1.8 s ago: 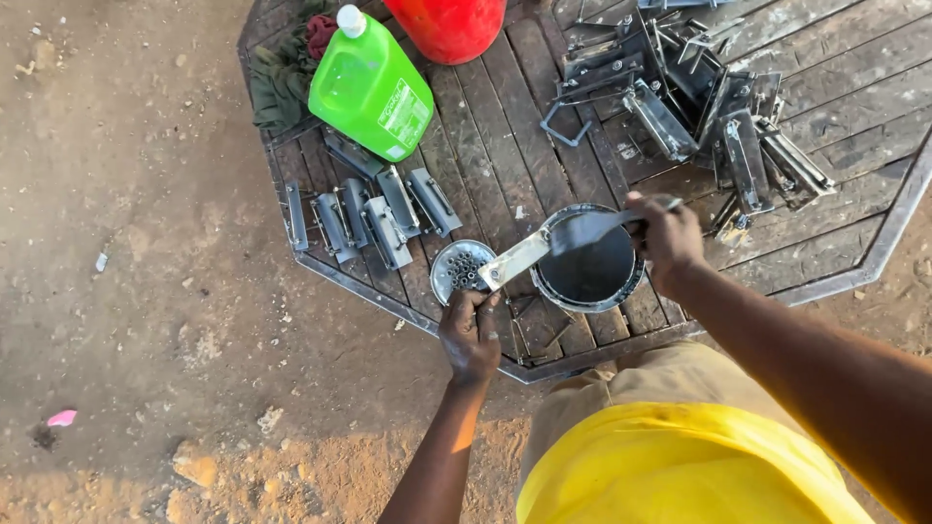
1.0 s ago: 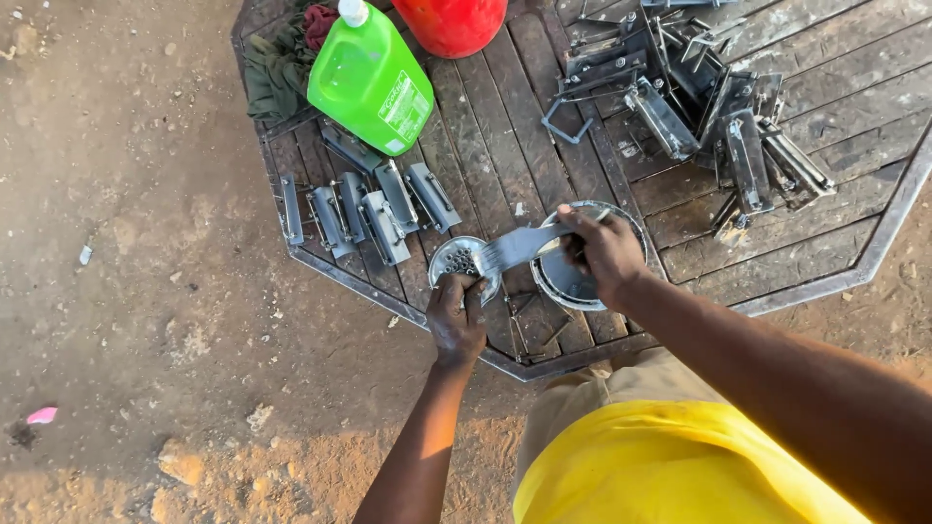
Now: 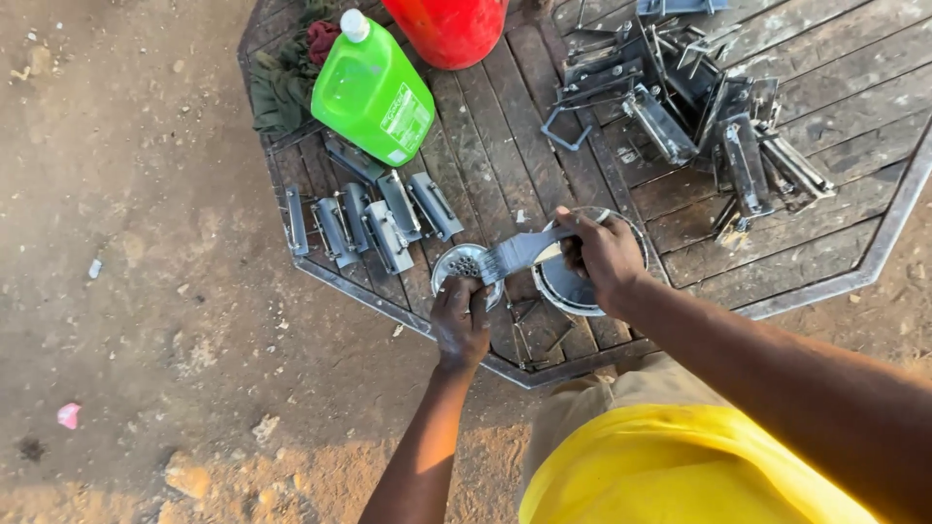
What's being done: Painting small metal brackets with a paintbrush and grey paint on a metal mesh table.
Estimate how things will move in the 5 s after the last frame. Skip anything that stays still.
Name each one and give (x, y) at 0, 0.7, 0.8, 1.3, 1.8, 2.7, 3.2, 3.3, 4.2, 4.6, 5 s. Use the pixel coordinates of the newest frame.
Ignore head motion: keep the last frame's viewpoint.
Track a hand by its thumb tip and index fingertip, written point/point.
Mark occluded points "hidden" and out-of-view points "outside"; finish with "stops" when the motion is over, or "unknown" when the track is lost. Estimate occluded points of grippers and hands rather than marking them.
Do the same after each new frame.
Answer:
steel angle bracket with holes: (520, 255) (511, 262) (512, 264) (513, 266) (511, 271) (511, 274) (512, 274) (511, 272) (504, 265) (508, 267) (498, 269)
grey paintbrush: (543, 240) (600, 223) (574, 232) (604, 221) (586, 217) (587, 216) (567, 231) (537, 252) (611, 238) (602, 248) (596, 241)
left hand: (482, 282)/(482, 295) (474, 292)/(473, 306) (476, 293)/(473, 307) (478, 298)/(474, 312) (477, 304)/(476, 318) (477, 309)/(477, 319) (479, 301)/(476, 314) (479, 302)/(477, 314) (478, 300)/(474, 312) (486, 302)/(481, 314) (469, 298)/(473, 306)
right hand: (562, 210)/(562, 229) (606, 203)/(615, 203) (570, 223)/(579, 219) (603, 205)/(613, 201) (589, 203)/(590, 198) (588, 208)/(592, 207) (576, 216)/(577, 219) (558, 226)/(557, 234) (611, 219)/(624, 220) (598, 243)/(605, 236) (597, 235)/(608, 226)

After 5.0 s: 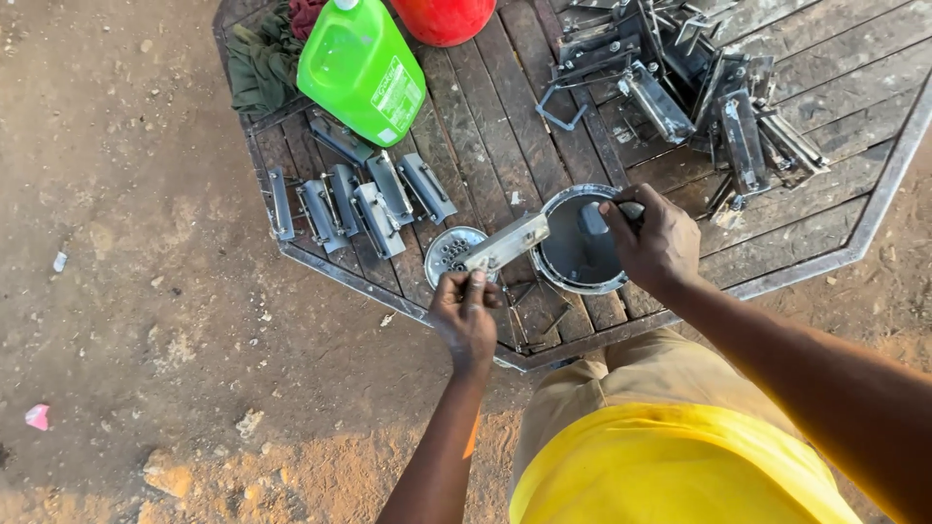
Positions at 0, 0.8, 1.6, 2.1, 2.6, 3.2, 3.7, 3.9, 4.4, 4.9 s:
steel angle bracket with holes: (507, 245) (515, 225) (510, 233) (517, 230) (524, 225) (520, 219) (512, 223) (517, 210) (510, 203) (517, 206)
grey paintbrush: (607, 215) (581, 207) (607, 200) (625, 194) (650, 196) (609, 212) (594, 201) (567, 221) (579, 206) (573, 203)
left hand: (477, 275)/(482, 283) (483, 247)/(485, 259) (467, 255)/(475, 265) (472, 252)/(476, 263) (479, 250)/(483, 262) (483, 246)/(489, 259) (480, 244)/(486, 257) (478, 239)/(485, 249) stops
right hand: (608, 209)/(619, 201) (608, 171)/(595, 188) (618, 187)/(611, 193) (655, 173)/(638, 185) (670, 187)/(658, 194) (628, 201)/(614, 211) (617, 185)/(601, 190) (581, 206)/(572, 215) (589, 181)/(586, 190) (590, 185)/(582, 193)

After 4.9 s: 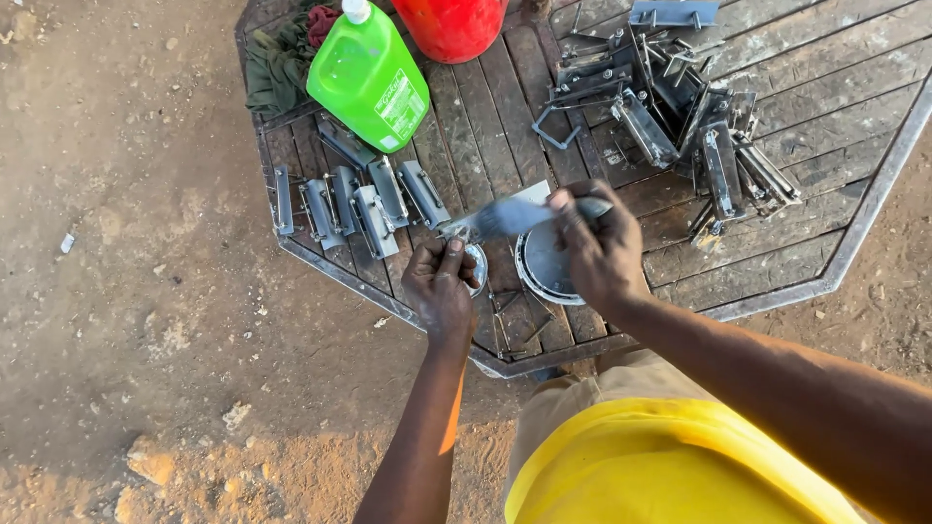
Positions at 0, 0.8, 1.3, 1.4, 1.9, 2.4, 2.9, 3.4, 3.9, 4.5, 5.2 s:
steel angle bracket with holes: (497, 214) (483, 244) (478, 239) (481, 242) (484, 231) (474, 232) (474, 226) (477, 232) (466, 239) (456, 261) (458, 266)
grey paintbrush: (543, 213) (592, 241) (602, 216) (573, 217) (530, 222) (552, 206) (596, 194) (573, 203) (559, 214) (582, 259) (567, 268)
left hand: (458, 239)/(462, 252) (449, 264)/(453, 275) (444, 262)/(447, 272) (449, 260)/(452, 271) (448, 250)/(451, 264) (439, 250)/(442, 262) (430, 254)/(433, 265) (433, 256)/(435, 270) (422, 262)/(424, 276) (417, 284)/(422, 297) (422, 287)/(426, 300)
right hand: (559, 197)/(553, 204) (588, 234)/(597, 230) (630, 193)/(616, 209) (606, 190)/(590, 205) (559, 192)/(546, 203) (581, 180)/(572, 194) (607, 186)/(598, 188) (580, 198)/(575, 198) (568, 200)/(571, 206) (573, 252)/(584, 252) (561, 279)/(563, 271)

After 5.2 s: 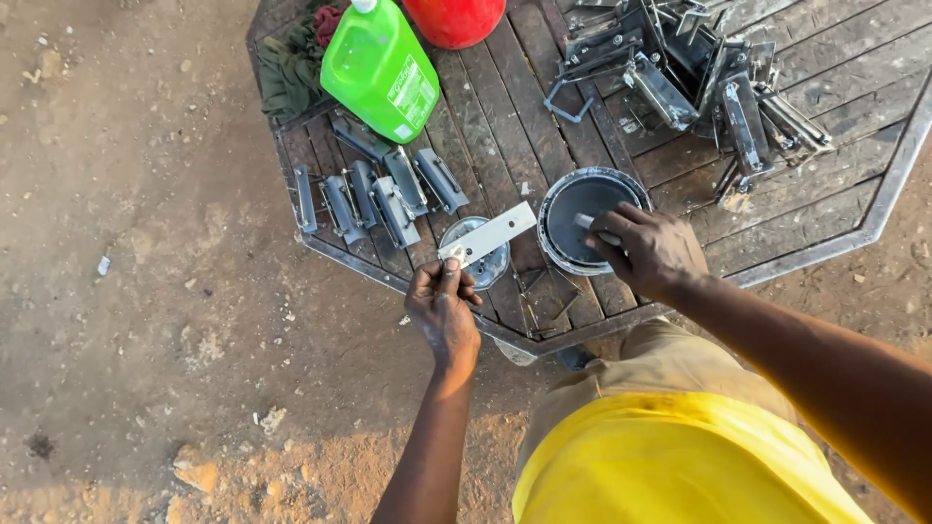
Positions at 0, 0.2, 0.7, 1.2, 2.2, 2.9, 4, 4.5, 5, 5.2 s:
steel angle bracket with holes: (488, 236) (493, 231) (503, 218) (509, 212) (529, 203) (544, 201) (531, 208) stops
grey paintbrush: (599, 229) (593, 238) (634, 174) (621, 158) (610, 173) (594, 180) (675, 157) (666, 172) (654, 164) (612, 171)
left hand: (453, 259)/(458, 272) (458, 252)/(461, 266) (461, 248)/(467, 259) (467, 240)/(473, 250) (491, 232)/(495, 242) (496, 226)/(502, 236) (485, 233)/(492, 244) (484, 232)/(489, 242) (493, 232)/(498, 243) (493, 233)/(500, 244)
right hand: (592, 240)/(595, 233) (590, 247)/(590, 234) (667, 137)/(651, 160) (657, 118)/(642, 140) (639, 134)/(626, 153) (625, 149)/(612, 164) (711, 127)/(694, 146) (702, 146)/(689, 158) (686, 130)/(675, 147) (649, 131)/(630, 158)

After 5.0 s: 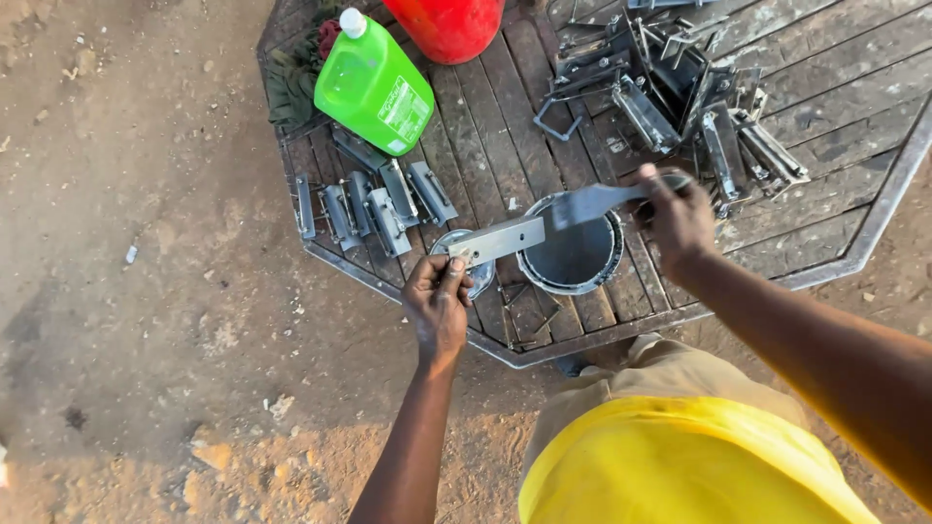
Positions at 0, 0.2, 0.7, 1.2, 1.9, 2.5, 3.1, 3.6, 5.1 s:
steel angle bracket with holes: (497, 240) (495, 238) (503, 240) (512, 246) (513, 244) (500, 232) (513, 231) stops
grey paintbrush: (617, 196) (573, 204) (561, 200) (547, 201) (566, 194) (621, 189) (590, 191) (656, 180) (658, 151)
left hand: (459, 258)/(463, 269) (457, 260)/(464, 271) (457, 263)/(460, 274) (461, 265)/(463, 269) (455, 261)/(461, 270) (449, 255)/(451, 265) (465, 249)/(465, 257) (461, 236)/(466, 242) (485, 250)/(471, 237)
right hand: (646, 167)/(638, 181) (607, 168)/(592, 191) (594, 166)/(579, 187) (548, 178)/(549, 187) (597, 152)/(586, 176) (661, 153)/(644, 176) (628, 148)/(611, 173) (686, 152)/(673, 174) (685, 119)/(678, 140)

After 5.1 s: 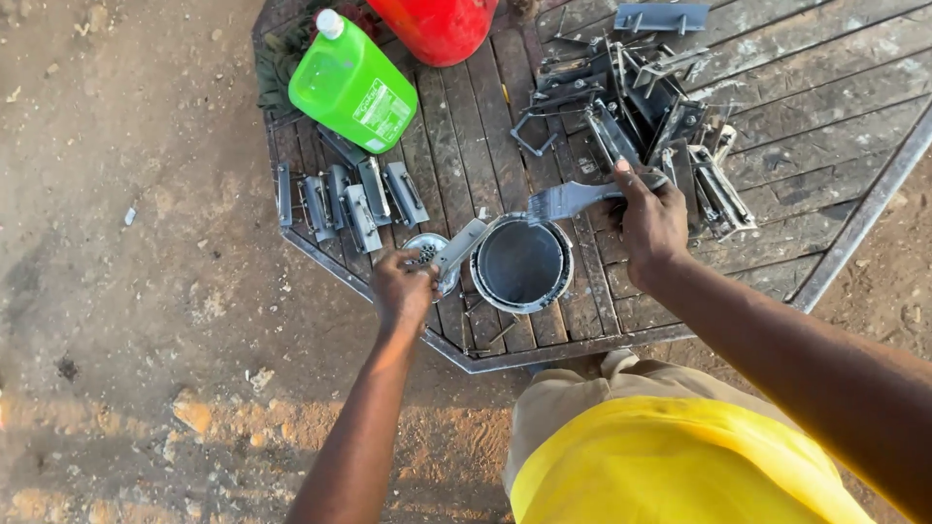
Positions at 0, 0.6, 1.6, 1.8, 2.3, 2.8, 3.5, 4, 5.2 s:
steel angle bracket with holes: (457, 247) (452, 260) (439, 269) (427, 265) (427, 253) (435, 234) (433, 239) (445, 238) (448, 237)
grey paintbrush: (597, 192) (470, 242) (456, 224) (525, 193) (516, 203) (445, 262) (493, 218) (521, 201) (513, 246)
left hand: (433, 266)/(421, 252) (422, 287)/(419, 281) (396, 282)/(396, 280) (389, 284)/(390, 284) (387, 277)/(389, 280) (393, 268)/(392, 269) (392, 264)/(395, 268) (402, 263)/(405, 267) (406, 261)/(410, 266)
right hand: (623, 165)/(617, 184) (481, 224)/(483, 229) (461, 188)/(470, 212) (530, 167)/(538, 178) (542, 179)/(539, 198) (448, 241)/(452, 253) (495, 201)/(505, 211) (528, 182)/(532, 195) (533, 217)/(533, 238)

